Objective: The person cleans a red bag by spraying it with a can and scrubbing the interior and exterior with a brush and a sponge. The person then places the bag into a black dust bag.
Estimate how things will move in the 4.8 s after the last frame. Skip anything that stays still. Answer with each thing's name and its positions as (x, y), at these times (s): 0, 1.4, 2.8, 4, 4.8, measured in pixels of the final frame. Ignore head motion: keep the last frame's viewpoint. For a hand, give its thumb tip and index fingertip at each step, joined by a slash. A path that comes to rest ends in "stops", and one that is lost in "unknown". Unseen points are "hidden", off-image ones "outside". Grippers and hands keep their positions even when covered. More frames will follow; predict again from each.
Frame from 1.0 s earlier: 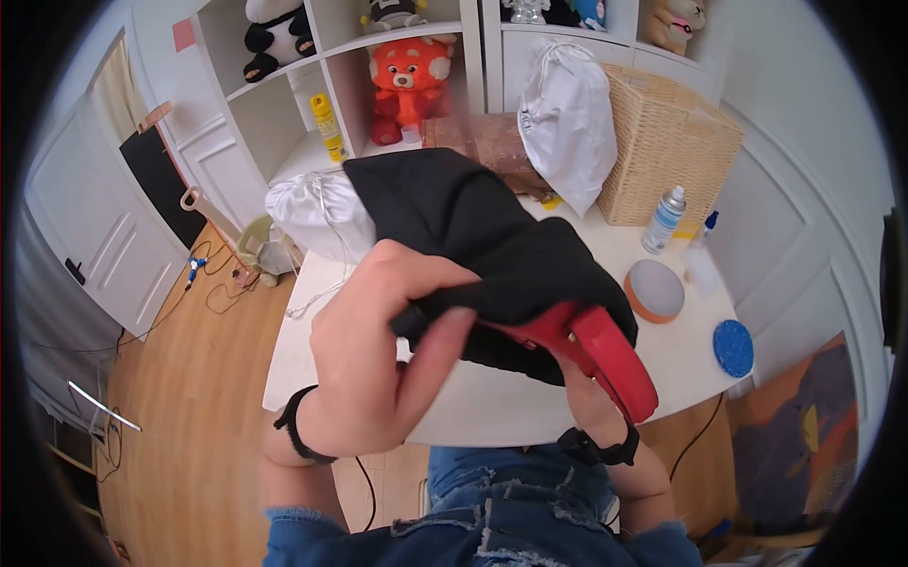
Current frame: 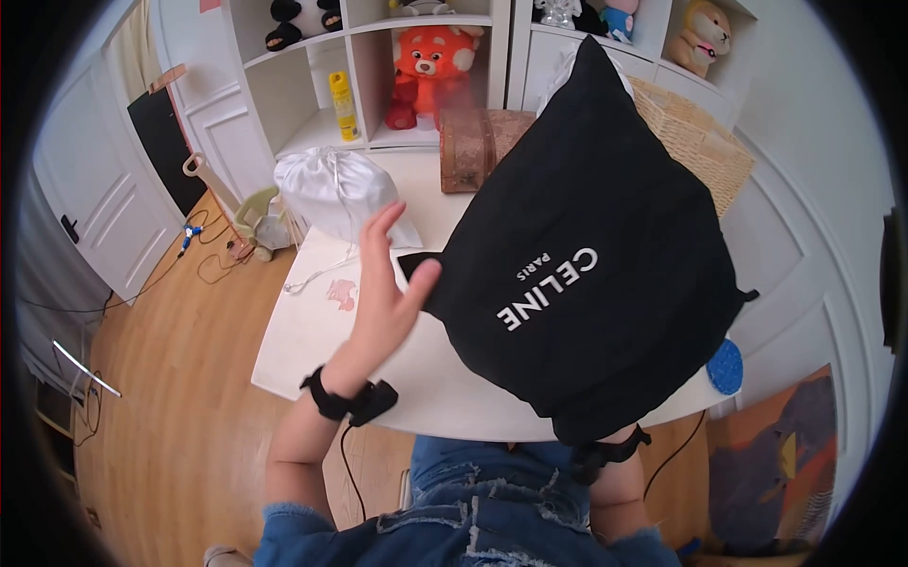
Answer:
black Celine dust bag: (589, 255) (474, 321) (457, 312) (447, 287) (496, 275)
left hand: (437, 269)/(413, 218) (455, 447)/(428, 380) (356, 389)/(363, 369) (370, 378)/(373, 326) (458, 255)/(445, 205)
right hand: (550, 376)/(565, 344) (473, 396)/(454, 390) (566, 334)/(571, 326) (562, 346)/(551, 312) (556, 251)/(556, 220)

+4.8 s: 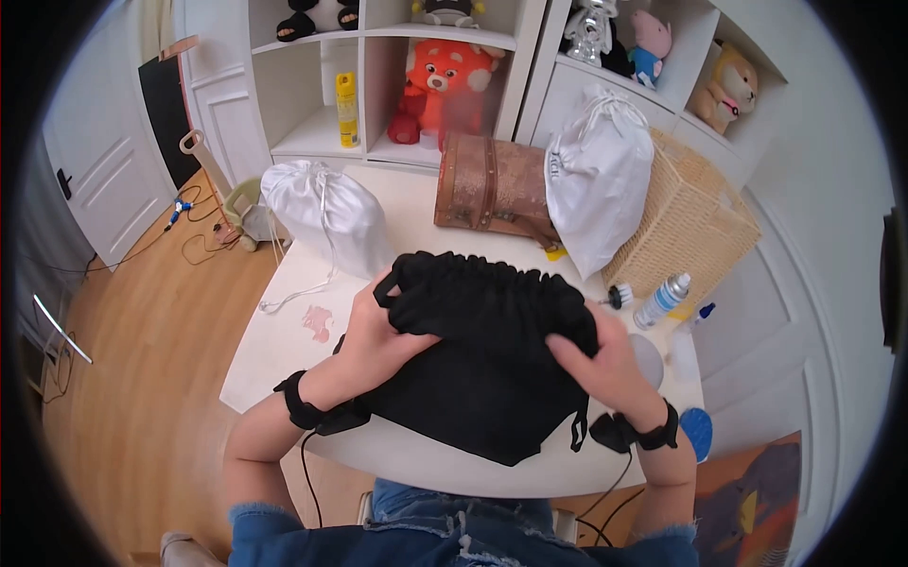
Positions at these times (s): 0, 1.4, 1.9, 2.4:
black Celine dust bag: (480, 354) (475, 100) (465, 100) (478, 104)
left hand: (442, 331)/(435, 276) (429, 281)/(448, 295) (435, 285)/(450, 297) (437, 286)/(451, 300)
right hand: (548, 348)/(553, 308) (481, 78)/(510, 78) (455, 107)/(495, 88) (513, 113)/(524, 98)

